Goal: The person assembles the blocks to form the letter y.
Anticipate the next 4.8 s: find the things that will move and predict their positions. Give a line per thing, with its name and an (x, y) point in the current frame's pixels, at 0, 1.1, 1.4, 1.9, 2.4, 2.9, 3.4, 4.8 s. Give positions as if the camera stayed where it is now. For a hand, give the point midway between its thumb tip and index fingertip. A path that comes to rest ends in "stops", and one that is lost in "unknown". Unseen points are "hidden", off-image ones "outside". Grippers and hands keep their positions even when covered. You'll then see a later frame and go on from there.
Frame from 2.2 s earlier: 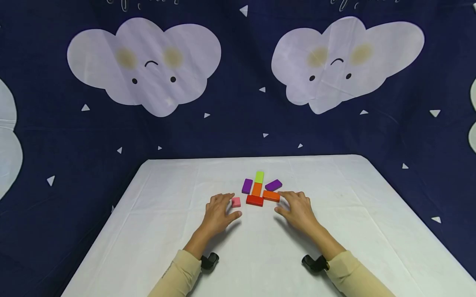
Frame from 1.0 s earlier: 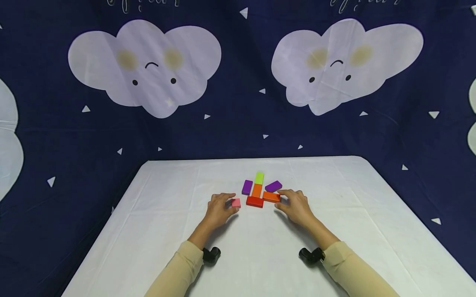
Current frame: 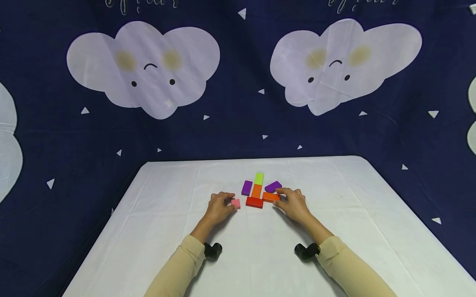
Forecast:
small pink block: (236, 204) (236, 204) (235, 203) (236, 204) (236, 206) (240, 210) (246, 217) (260, 230)
orange rectangular block: (271, 197) (271, 197) (271, 198) (272, 197) (276, 197) (277, 201) (275, 205) (275, 220)
left hand: (236, 202) (237, 205) (237, 205) (236, 204) (237, 206) (242, 211) (248, 219) (263, 232)
right hand: (276, 197) (275, 198) (276, 198) (277, 197) (281, 197) (281, 200) (280, 204) (280, 217)

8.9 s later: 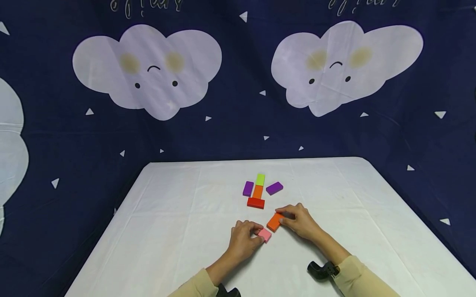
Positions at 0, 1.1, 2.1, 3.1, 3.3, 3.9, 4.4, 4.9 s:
left hand: (263, 235) (267, 234) (267, 234) (268, 228) (270, 227) (275, 226) stops
right hand: (279, 217) (276, 217) (276, 218) (279, 210) (279, 207) (279, 199) (280, 190) (280, 185)

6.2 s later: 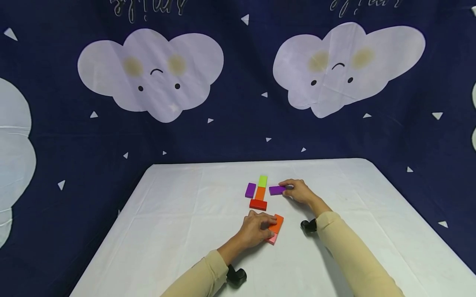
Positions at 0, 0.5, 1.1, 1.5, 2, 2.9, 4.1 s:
purple rectangular block: (277, 191) (279, 191) (282, 193) (283, 202) (283, 206) stops
right hand: (282, 189) (284, 190) (288, 191) (288, 199) (288, 204) (288, 198) (285, 203)

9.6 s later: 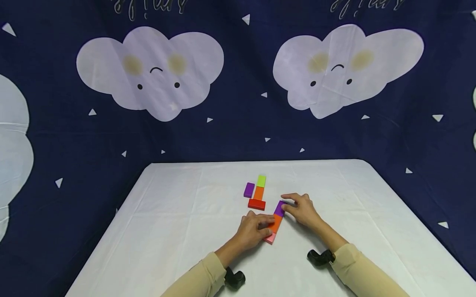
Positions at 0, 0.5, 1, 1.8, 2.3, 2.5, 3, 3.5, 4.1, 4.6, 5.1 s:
left hand: (274, 226) (263, 216) (254, 210) (249, 206) (248, 204) (249, 202) (253, 202) (254, 203) (253, 204) (249, 203) (247, 205)
right hand: (283, 202) (280, 210) (276, 217) stops

